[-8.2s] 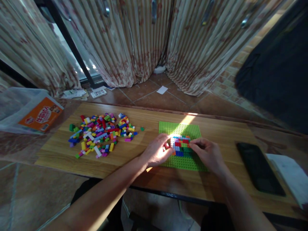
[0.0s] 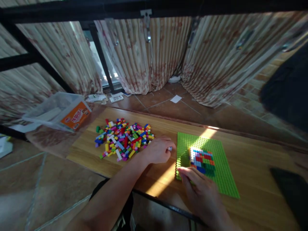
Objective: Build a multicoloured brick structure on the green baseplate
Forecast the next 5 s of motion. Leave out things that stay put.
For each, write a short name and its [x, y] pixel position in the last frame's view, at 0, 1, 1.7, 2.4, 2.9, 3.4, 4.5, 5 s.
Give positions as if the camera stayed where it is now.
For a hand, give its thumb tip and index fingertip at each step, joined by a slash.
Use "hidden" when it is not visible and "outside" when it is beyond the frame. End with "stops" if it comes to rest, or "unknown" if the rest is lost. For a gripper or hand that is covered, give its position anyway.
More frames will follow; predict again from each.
light blue brick: [170, 149] [163, 148] [163, 148] [163, 148] hidden hidden hidden [160, 146]
lime green brick: hidden hidden [194, 164] [199, 171] [205, 166] [204, 165] hidden hidden
left hand: [168, 151]/[175, 151] [131, 137]/[136, 135] [191, 165]/[196, 163] [197, 170]/[202, 162] [187, 154]/[189, 151] [186, 156]/[189, 154] [180, 150]/[183, 147] [158, 145]/[163, 143]
right hand: [183, 174]/[177, 172] [181, 175]/[174, 173] [213, 163]/[206, 160] [201, 175]/[196, 166] [206, 170]/[204, 164] [204, 168]/[203, 161] [202, 161]/[209, 152] [207, 158]/[211, 152]

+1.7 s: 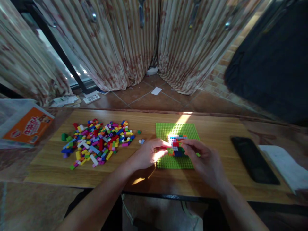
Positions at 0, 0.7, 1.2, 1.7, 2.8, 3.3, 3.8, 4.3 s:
light blue brick: [142, 141] [142, 141] hidden hidden hidden [139, 141] [154, 145] [166, 149]
lime green brick: [171, 151] [174, 156] [182, 151] [181, 150] hidden hidden hidden hidden
left hand: [168, 153]/[172, 150] [172, 156]/[176, 147] [164, 144]/[165, 140] [164, 146]/[166, 143] [157, 141]/[159, 138] [136, 141]/[141, 137] [152, 146]/[153, 147] [161, 152]/[165, 149]
right hand: [185, 147]/[179, 145] [176, 160]/[172, 153] [182, 154]/[180, 148] [180, 153]/[179, 146] [179, 147]/[185, 137] [182, 143]/[186, 136] [178, 145]/[177, 141] [167, 151]/[164, 147]

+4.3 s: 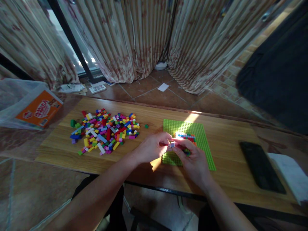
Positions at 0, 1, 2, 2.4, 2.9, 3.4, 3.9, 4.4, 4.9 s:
light blue brick: [173, 145] [186, 142] [202, 153] [198, 153] [197, 152] [197, 154] [197, 152] [198, 154] [194, 148]
tiny white brick: hidden [157, 136] [145, 131] hidden hidden hidden hidden hidden [143, 138]
left hand: [168, 147]/[172, 145] [157, 137]/[158, 140] [144, 133]/[145, 134] [145, 133]/[146, 134] [146, 134]/[147, 134] [146, 133]/[147, 134] [147, 133]/[148, 134] [147, 133]/[148, 134] [136, 130]/[141, 129]
right hand: [175, 147]/[172, 143] [189, 143]/[186, 137] [199, 152]/[199, 150] [197, 152]/[197, 150] [196, 151]/[196, 151] [196, 153]/[196, 152] [196, 150]/[196, 152] [196, 150]/[197, 155] [195, 145]/[194, 151]

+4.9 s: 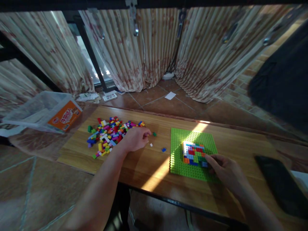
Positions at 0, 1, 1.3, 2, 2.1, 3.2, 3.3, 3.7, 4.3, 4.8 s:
dark green brick: hidden hidden hidden hidden hidden hidden [139, 133] [138, 134] [158, 144] [180, 155]
left hand: [145, 137]/[149, 136] [137, 141]/[145, 141] [140, 141]/[145, 141] [144, 139]/[146, 140] [145, 137]/[147, 139] [142, 133]/[145, 137] [141, 135]/[144, 138] [139, 136]/[143, 136] [158, 136]/[162, 134] [184, 159]/[193, 149]
right hand: [204, 156]/[204, 162] [201, 147]/[203, 153] [202, 147]/[203, 153] [202, 147]/[203, 152] [202, 147]/[203, 152] [203, 147]/[203, 152] [203, 147]/[203, 152] [202, 147]/[203, 152] [207, 146]/[206, 150] [184, 159]/[179, 154]

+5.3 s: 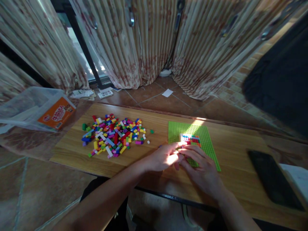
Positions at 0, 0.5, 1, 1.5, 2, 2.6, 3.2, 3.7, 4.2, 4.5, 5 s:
small dark blue brick: [161, 147] [161, 147] [161, 147] [161, 147] [161, 147] [161, 147] [160, 147] [169, 149] [180, 151] [181, 152] [193, 148]
dark green brick: [179, 152] [195, 149] [197, 151] [197, 151] [197, 152] [197, 149] [196, 149] [196, 150] hidden hidden hidden
left hand: [184, 157]/[191, 148] [173, 144]/[177, 139] [150, 129]/[153, 128] [151, 130]/[153, 130] [151, 130]/[153, 130] [150, 130]/[153, 130] [161, 148]/[166, 149] [164, 144]/[167, 148] [181, 152]/[180, 148] stops
right hand: [181, 158]/[178, 155] [194, 153]/[193, 148] [197, 153]/[195, 150] [197, 154]/[197, 150] [198, 155]/[196, 151] [199, 151]/[200, 151] [195, 149]/[198, 150] [204, 144]/[202, 145] [182, 154]/[182, 150] [182, 156]/[181, 152] [197, 151]/[193, 147]

